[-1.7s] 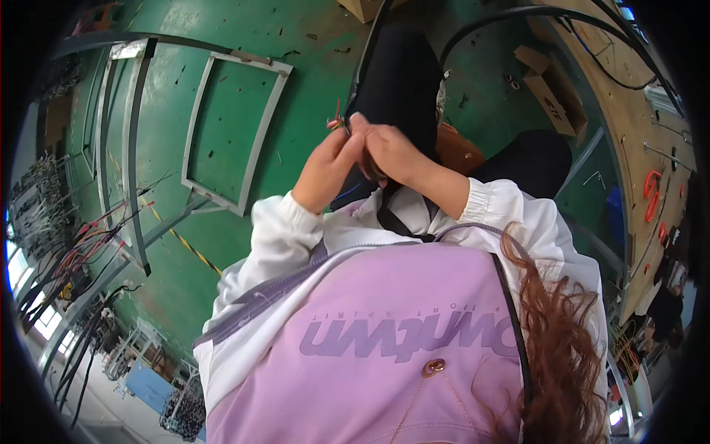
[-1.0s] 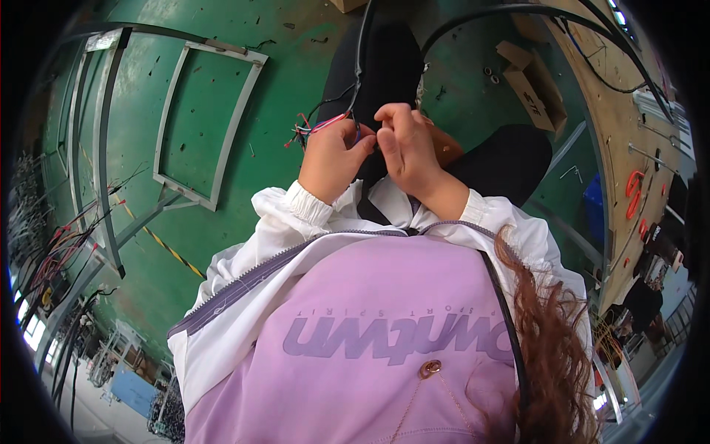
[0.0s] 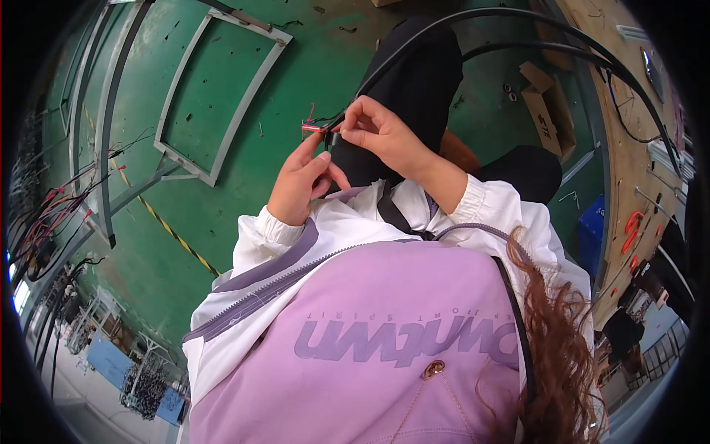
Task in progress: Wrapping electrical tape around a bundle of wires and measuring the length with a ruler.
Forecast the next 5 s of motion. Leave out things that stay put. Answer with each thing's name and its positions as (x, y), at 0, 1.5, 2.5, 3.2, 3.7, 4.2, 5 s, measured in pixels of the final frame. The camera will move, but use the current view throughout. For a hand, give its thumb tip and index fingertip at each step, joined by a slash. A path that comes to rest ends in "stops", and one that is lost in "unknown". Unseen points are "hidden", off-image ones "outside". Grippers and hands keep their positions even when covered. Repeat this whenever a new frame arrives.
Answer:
black cable harness with colored wires: (362, 91) (371, 72) (376, 87) (418, 53) (381, 118) (326, 157) (309, 125)
roll of black electrical tape: (330, 139) (305, 103) (364, 143) (412, 134) (371, 186) (281, 201) (255, 159)
left hand: (325, 152)/(332, 128) (301, 111)/(334, 132) (333, 106)/(358, 151) (402, 53)/(411, 73) (355, 173)/(363, 171) (269, 188)/(272, 180) (240, 140)/(239, 162)
right hand: (346, 134)/(351, 129) (315, 72)/(310, 51) (357, 119)/(332, 105) (398, 141)/(410, 116) (363, 201)/(358, 178) (274, 218)/(279, 197) (267, 164)/(262, 122)

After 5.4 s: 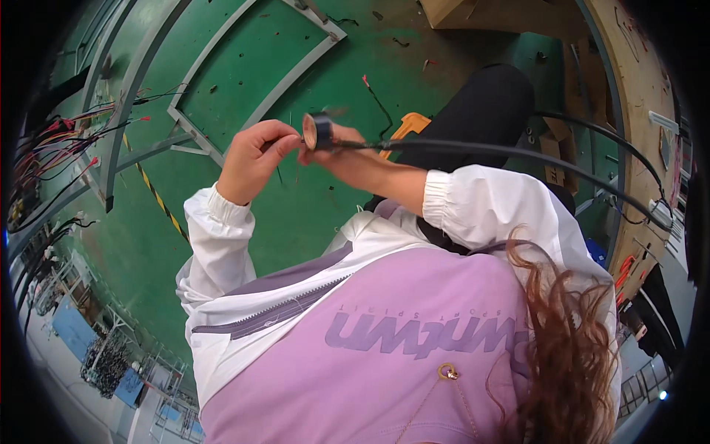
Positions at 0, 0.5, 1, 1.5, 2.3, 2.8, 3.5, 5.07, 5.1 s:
black cable harness with colored wires: (397, 144) (393, 121) (397, 97) (397, 125) (412, 123) (409, 141) (408, 112) (482, 67) (486, 57)
roll of black electrical tape: (317, 131) (316, 146) (332, 143) (317, 144) (356, 164) hidden hidden (509, 122) (506, 126)
left hand: (291, 141)/(294, 142) (317, 158)/(317, 128) (303, 157)/(314, 155) (304, 132)/(305, 127) (355, 139)/(347, 145) (360, 168)/(350, 170) (375, 131)/(373, 139) (437, 89)/(454, 100) (453, 68)/(471, 76)
right hand: (304, 159)/(299, 134) (316, 144)/(342, 167) (324, 115)/(330, 132) (322, 140)/(331, 151) (356, 152)/(353, 151) (355, 188)/(357, 188) (326, 233)/(314, 221) (481, 122)/(477, 121) (486, 127)/(480, 125)

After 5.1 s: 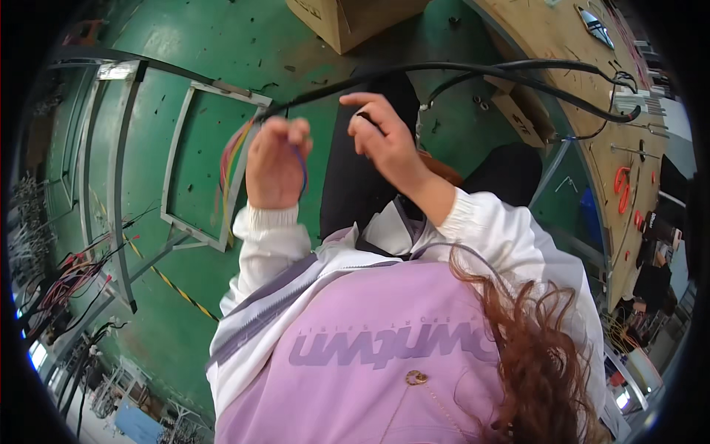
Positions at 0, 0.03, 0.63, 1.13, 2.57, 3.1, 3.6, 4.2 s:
black cable harness with colored wires: (297, 101) (294, 92) (385, 56) (389, 60) (394, 145) (447, 172) (451, 187) (449, 190)
roll of black electrical tape: (367, 122) (366, 128) (500, 203) (514, 248) hidden hidden hidden hidden
left hand: (268, 148)/(289, 145) (269, 124)/(291, 117) (319, 43)/(341, 39) (308, 37)/(329, 33) (258, 124)/(280, 131) (299, 75)/(328, 83) (347, 58)/(405, 96) (364, 78)/(411, 83)
right hand: (336, 142)/(336, 142) (344, 143)/(340, 144) (490, 192)/(460, 191) (512, 237)/(480, 223) (373, 184)/(371, 175) (409, 203)/(405, 193) (612, 84)/(611, 76) (563, 70)/(571, 60)

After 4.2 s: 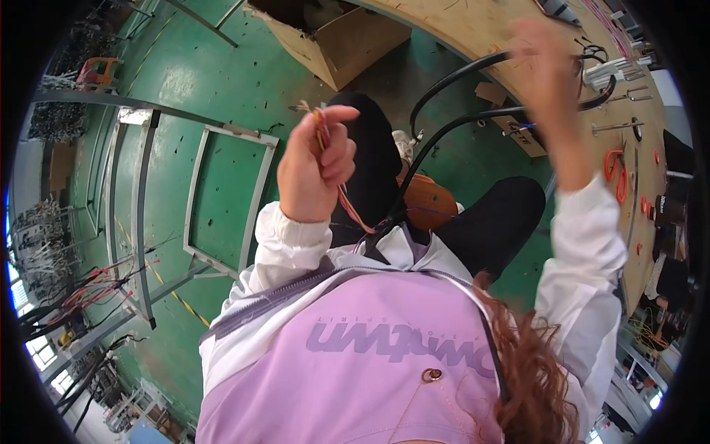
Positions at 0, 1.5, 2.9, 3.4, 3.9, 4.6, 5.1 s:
black cable harness with colored wires: (399, 200) (332, 198) (240, 195) (663, 171) (392, 152) (392, 151) (378, 139)
left hand: (311, 114)/(350, 110) (187, 217)/(193, 211) (144, 219)/(137, 204) (658, 210)/(644, 220) (507, 268)/(497, 256) (483, 230)/(480, 223) (438, 213)/(441, 209)
right hand: (509, 60)/(516, 47) (342, 205)/(357, 193) (204, 76)/(197, 98) unknown

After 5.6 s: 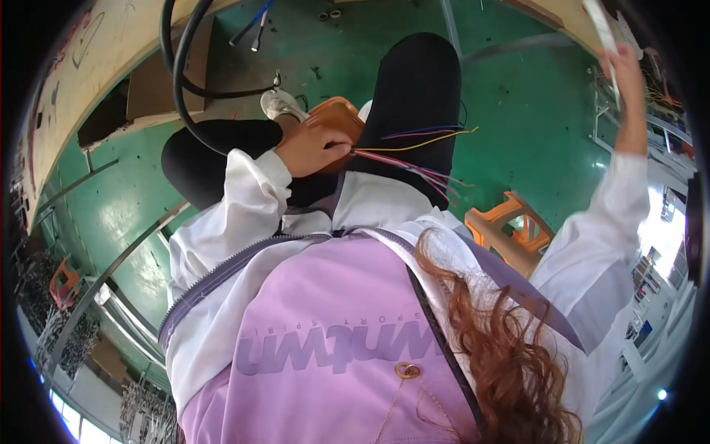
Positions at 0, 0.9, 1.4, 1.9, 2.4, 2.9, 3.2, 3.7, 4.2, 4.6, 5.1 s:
black cable harness with colored wires: (216, 147) (216, 157) (213, 144) (201, 136) (212, 135) (212, 133) (211, 130) (211, 131) (205, 138) (214, 155) (201, 220)
steel ruler: (602, 33) (430, 157) (430, 142) (427, 134) (422, 133) (432, 131) (432, 129) (429, 128) (428, 127) (560, 48) outside
left hand: (346, 149)/(349, 145) (353, 152)/(358, 159) (349, 129)/(347, 141) (327, 121)/(326, 135) (322, 124)/(321, 138) (323, 135)/(320, 148) (323, 136)/(320, 149) (322, 140)/(319, 151) (330, 136)/(326, 147) (338, 148)/(334, 147) (290, 202)/(280, 197)
right hand: (606, 43)/(605, 40) (480, 172)/(477, 168) (475, 154)/(472, 146) (438, 189)/(449, 167) (457, 189)/(444, 162) (468, 147)/(461, 150) (468, 141)/(464, 144) (465, 139)/(471, 134) (508, 119)/(522, 111) (576, 117)/(572, 117) unknown

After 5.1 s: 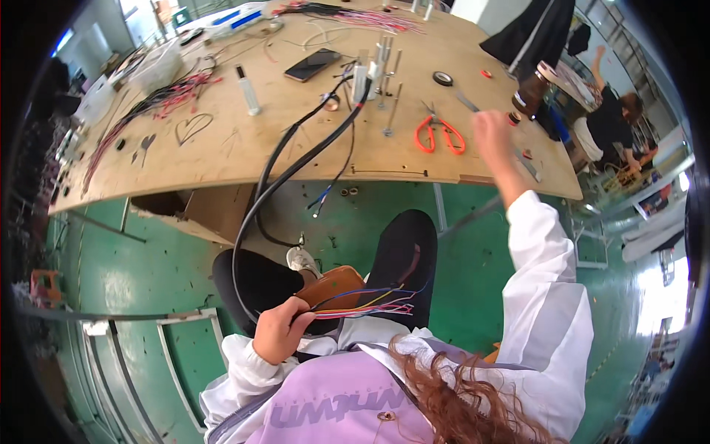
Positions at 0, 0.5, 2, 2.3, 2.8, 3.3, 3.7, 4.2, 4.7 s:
black cable harness with colored wires: (246, 311) (305, 258) (347, 259) (317, 254) (322, 266) (297, 275) (309, 297) (306, 302) (316, 293)
roll of black electrical tape: (331, 102) (331, 102) (331, 102) (331, 102) (331, 102) (292, 162) (311, 295) (318, 314) (303, 295)
left hand: (313, 316)/(306, 312) (355, 342)/(353, 335) (326, 256)/(331, 244) (312, 267)/(315, 256) (320, 281)/(320, 277) (296, 284)/(306, 287) (300, 308)/(309, 317) (299, 320)/(302, 302) (307, 318)/(310, 313)
right hand: (473, 120)/(477, 117) (373, 24)/(368, 27) (370, 229)/(341, 234) (378, 246)/(376, 241) (342, 98)/(342, 91) (291, 171)/(292, 170) (320, 291)/(311, 296) (324, 319)/(318, 318) (319, 305)/(325, 301)

